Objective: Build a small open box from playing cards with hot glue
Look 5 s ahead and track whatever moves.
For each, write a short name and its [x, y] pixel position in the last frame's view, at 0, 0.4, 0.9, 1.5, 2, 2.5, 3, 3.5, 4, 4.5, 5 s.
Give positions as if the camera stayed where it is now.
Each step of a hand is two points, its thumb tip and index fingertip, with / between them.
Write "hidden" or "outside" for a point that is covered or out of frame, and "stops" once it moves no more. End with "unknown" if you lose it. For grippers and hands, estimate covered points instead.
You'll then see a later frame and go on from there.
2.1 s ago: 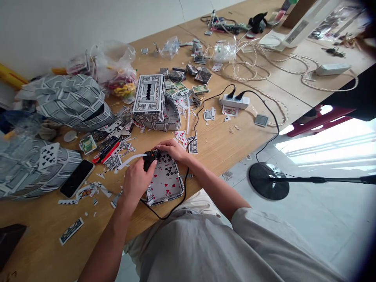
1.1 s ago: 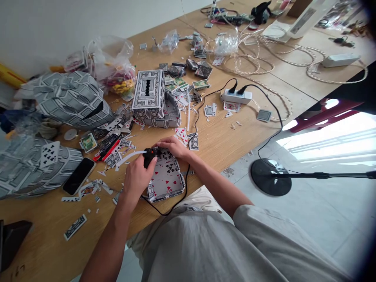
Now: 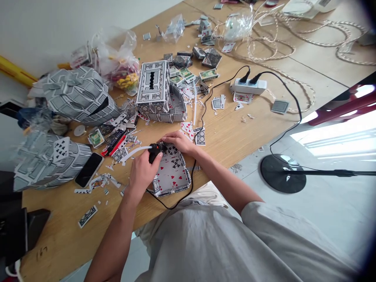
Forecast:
black hot glue gun: [155, 150] [155, 152] [156, 156] [154, 153] [154, 152] [154, 154] [153, 152] [153, 152] [154, 156] [155, 156] [124, 163]
left hand: [160, 153]/[154, 154] [160, 156]/[154, 157] [161, 160]/[155, 161] [160, 155]/[154, 157] [160, 154]/[154, 155] [160, 159]/[154, 160] [159, 156]/[153, 156] [160, 155]/[154, 155] [160, 161]/[154, 161] [160, 161]/[154, 161] [126, 163]/[129, 169]

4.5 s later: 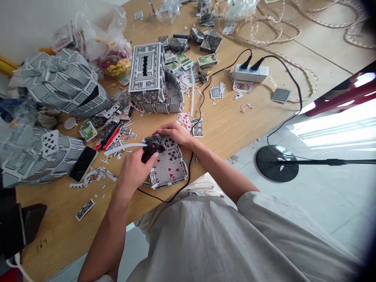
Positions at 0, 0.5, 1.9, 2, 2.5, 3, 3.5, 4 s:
black hot glue gun: [150, 149] [118, 157] stops
left hand: [156, 154]/[150, 154] [121, 157]/[124, 163] [160, 149]/[161, 151] [159, 149]/[161, 151] [159, 150]/[161, 153] [159, 150]/[162, 154] [160, 150]/[162, 154] [162, 154]/[162, 156]

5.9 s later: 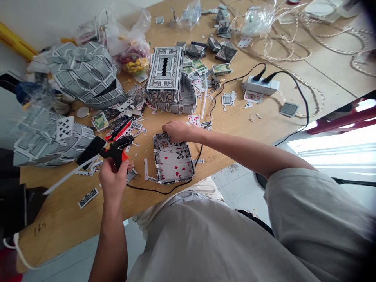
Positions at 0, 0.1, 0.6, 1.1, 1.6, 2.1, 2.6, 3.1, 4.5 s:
black hot glue gun: [116, 150] [119, 152] [150, 145] [160, 141] [165, 146] [168, 148] [168, 147] [169, 146] [172, 148]
left hand: [128, 159]/[125, 159] [132, 160]/[128, 159] [155, 149]/[150, 148] [159, 148]/[154, 146] [161, 155]/[156, 150] [158, 152]/[157, 152] [158, 153]/[157, 152] [159, 154]/[157, 153] [161, 153]/[161, 154]

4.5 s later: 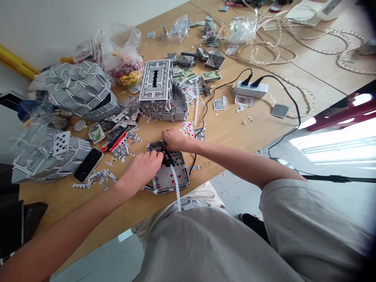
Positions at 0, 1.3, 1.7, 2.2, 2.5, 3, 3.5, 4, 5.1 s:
black hot glue gun: [166, 156] [166, 156] [162, 156] [120, 154] [117, 167] [128, 176] [128, 175] [124, 177] [124, 178]
left hand: [155, 162]/[156, 162] [156, 162]/[156, 161] [153, 162]/[153, 161] [126, 159]/[127, 162] [129, 170]/[130, 170] [140, 180]/[139, 178] [139, 180]/[139, 177] [138, 180]/[137, 176] [136, 181]/[137, 178]

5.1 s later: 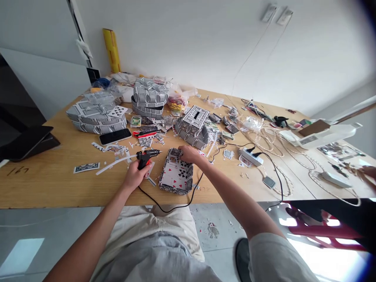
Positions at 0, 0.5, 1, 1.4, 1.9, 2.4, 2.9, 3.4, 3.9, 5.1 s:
black hot glue gun: [145, 157] [146, 157] [145, 158] [144, 159] [153, 161] [180, 161] [182, 166] [184, 166] [184, 166] [180, 163]
left hand: [154, 164]/[151, 164] [154, 165]/[152, 165] [153, 164]/[153, 164] [151, 164]/[151, 165] [159, 165]/[156, 169] [180, 164]/[178, 166] [175, 158]/[174, 163] [177, 157]/[177, 162] [177, 158]/[176, 162] [170, 155]/[171, 160]
right hand: [182, 157]/[179, 153] [181, 158]/[178, 151] [181, 158]/[177, 152] [179, 157]/[178, 150] [194, 136]/[185, 143] [196, 135]/[185, 143] [187, 145]/[184, 146] [185, 149]/[183, 148] stops

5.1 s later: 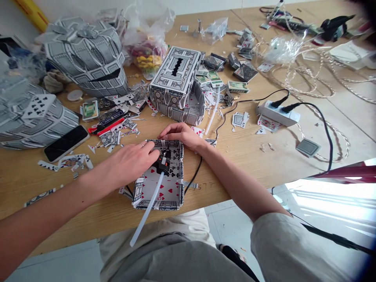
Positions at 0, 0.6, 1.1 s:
left hand: [142, 154]/[148, 161] [138, 157]/[143, 160] [151, 156]/[157, 158]

